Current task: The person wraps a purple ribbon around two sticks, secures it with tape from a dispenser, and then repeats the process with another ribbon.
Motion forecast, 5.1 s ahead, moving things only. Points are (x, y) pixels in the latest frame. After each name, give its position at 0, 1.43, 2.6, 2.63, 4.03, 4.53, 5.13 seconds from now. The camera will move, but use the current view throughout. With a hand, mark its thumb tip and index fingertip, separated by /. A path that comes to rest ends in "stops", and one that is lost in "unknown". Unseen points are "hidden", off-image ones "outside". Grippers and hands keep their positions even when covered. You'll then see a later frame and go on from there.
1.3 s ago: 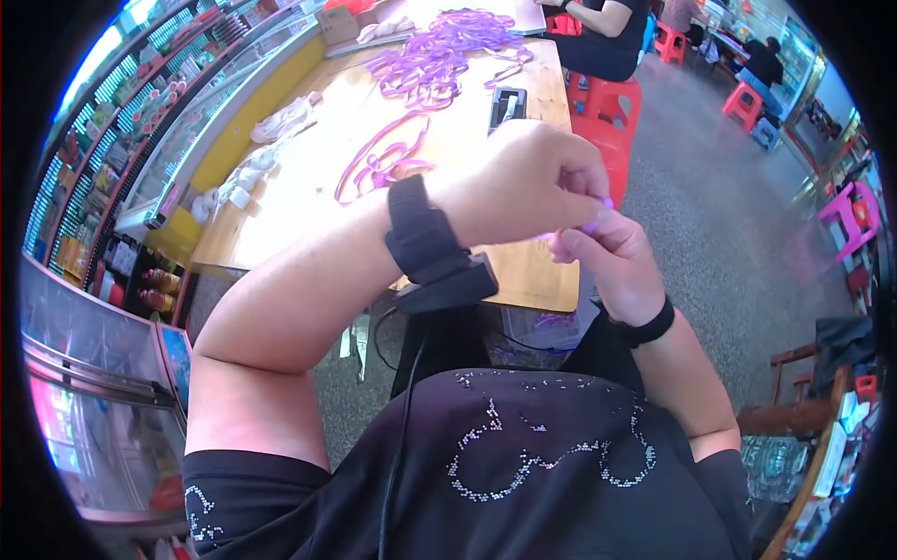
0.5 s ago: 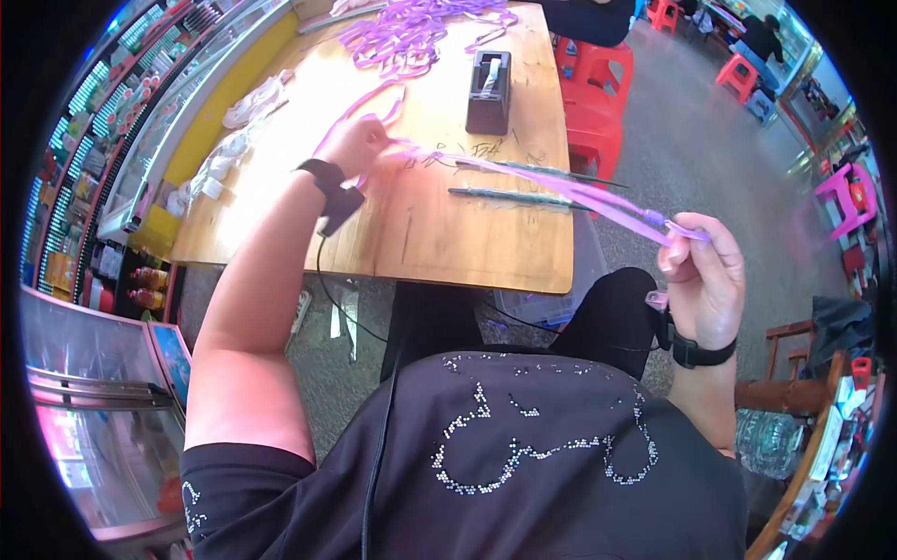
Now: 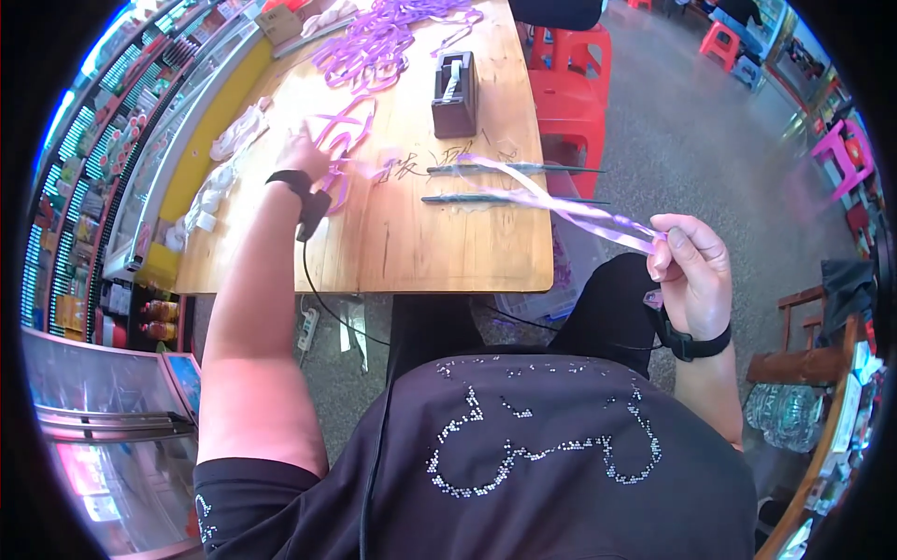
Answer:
purple ribbon loop: (568, 209) (590, 178) (586, 189) (587, 189) (580, 191) (582, 186) (584, 198)
small bunch of purple ribbons: (341, 148) (314, 169) stops
left hand: (325, 147)/(300, 119) (566, 168)/(572, 161) (571, 174)/(581, 158) (571, 174)/(581, 158) (569, 172)/(581, 166) stops
right hand: (680, 233)/(658, 216) (602, 151)/(595, 149) (585, 186)/(572, 185) (585, 186)/(570, 185) (590, 214)/(588, 201) (582, 197)/(580, 188) (600, 200)/(590, 193)

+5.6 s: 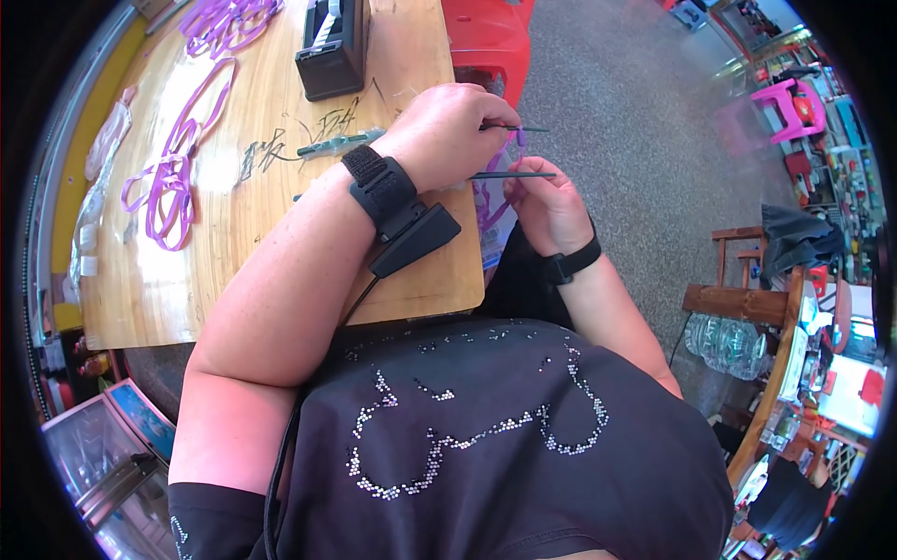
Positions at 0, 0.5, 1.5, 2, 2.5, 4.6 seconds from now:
purple ribbon loop: (507, 165) (512, 156) (523, 186) (521, 195) (520, 191) (516, 154)
right hand: (526, 171)/(519, 164) (516, 155)/(509, 149) (527, 212)/(518, 216) (535, 210)/(528, 222) (530, 208)/(523, 203) (525, 165)/(518, 158)

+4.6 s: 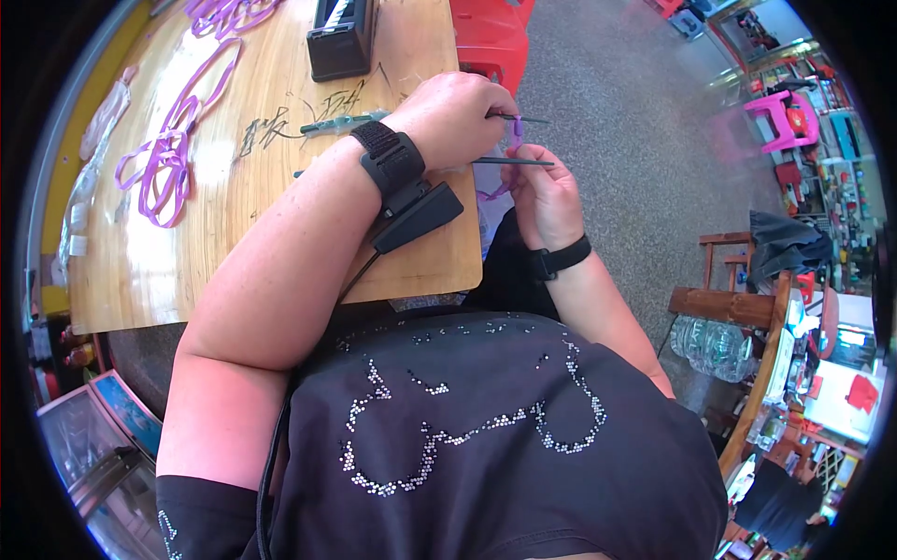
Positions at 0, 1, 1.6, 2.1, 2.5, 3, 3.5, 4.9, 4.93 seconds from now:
purple ribbon loop: (514, 146) (518, 170) (522, 176) (527, 192) (531, 211) (544, 254) (545, 275) (527, 237) (527, 237)
right hand: (523, 156)/(516, 149) (519, 182)/(508, 184) (529, 198)/(515, 203) (532, 232)/(519, 238) (538, 261)/(518, 268) (582, 314)/(559, 308) (599, 353)/(575, 348) (544, 315)/(544, 305) (544, 314)/(546, 304)

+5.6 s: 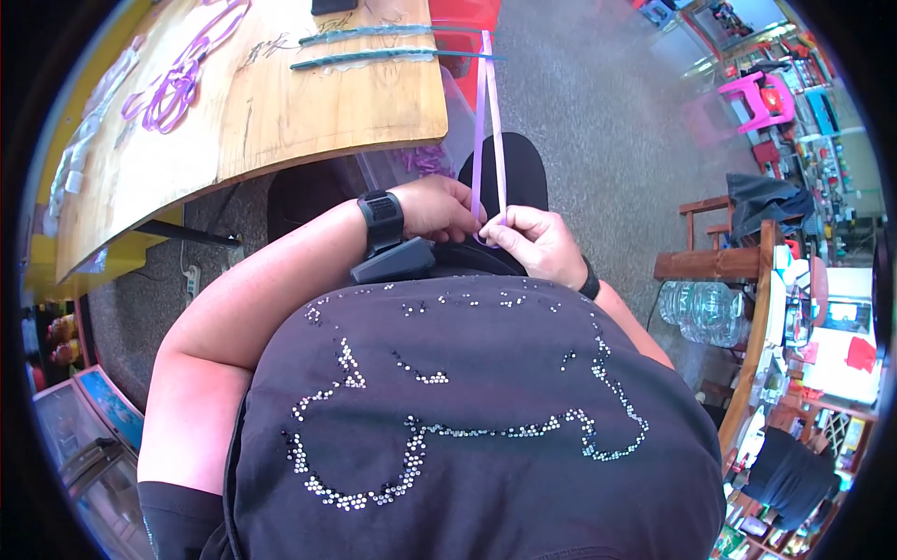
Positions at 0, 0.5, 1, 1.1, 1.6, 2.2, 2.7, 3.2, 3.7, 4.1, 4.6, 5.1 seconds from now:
purple ribbon loop: (488, 137) (492, 137) (481, 139) (480, 140) (465, 136) (475, 128) (459, 115) (458, 114) (464, 108) stops
left hand: (476, 228)/(477, 225) (474, 240)/(479, 237) (467, 244)/(466, 245) (466, 246)/(463, 247) (449, 243)/(447, 242) (441, 232)/(443, 233) (439, 231)/(437, 232) (438, 234)/(440, 234) (447, 121)/(458, 117) (455, 104)/(466, 109) (463, 105)/(472, 110) (454, 111)/(463, 116)
right hand: (495, 229)/(486, 235) (509, 203)/(510, 191) (506, 136)/(495, 131) (505, 138)/(497, 130) (455, 189)/(466, 185) (493, 137)/(489, 140) (456, 139)/(455, 145) (456, 143)/(451, 151) (459, 144)/(459, 153) (456, 144)/(458, 151) (453, 157)/(454, 162) (457, 163)/(461, 170)

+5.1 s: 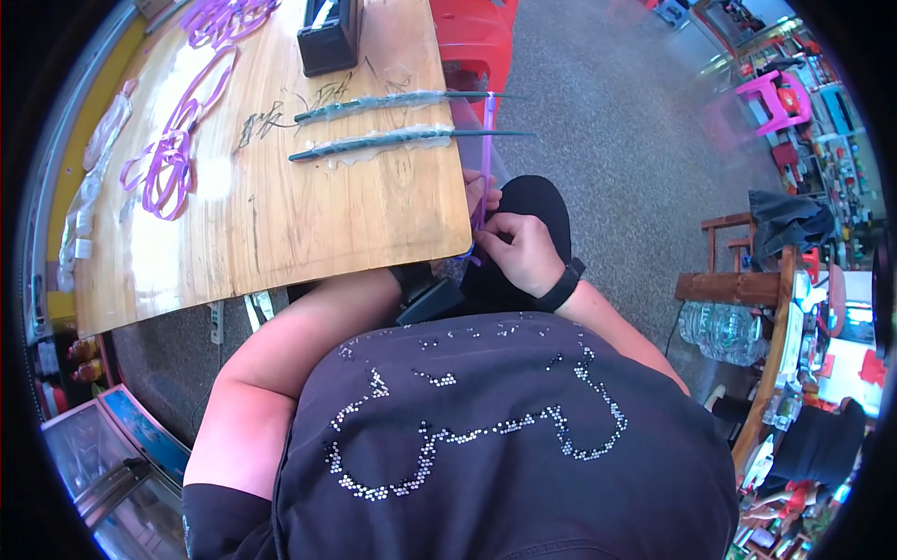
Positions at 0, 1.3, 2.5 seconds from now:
right hand: (482, 236)/(486, 241) (484, 242)/(487, 246) (507, 158)/(490, 163)

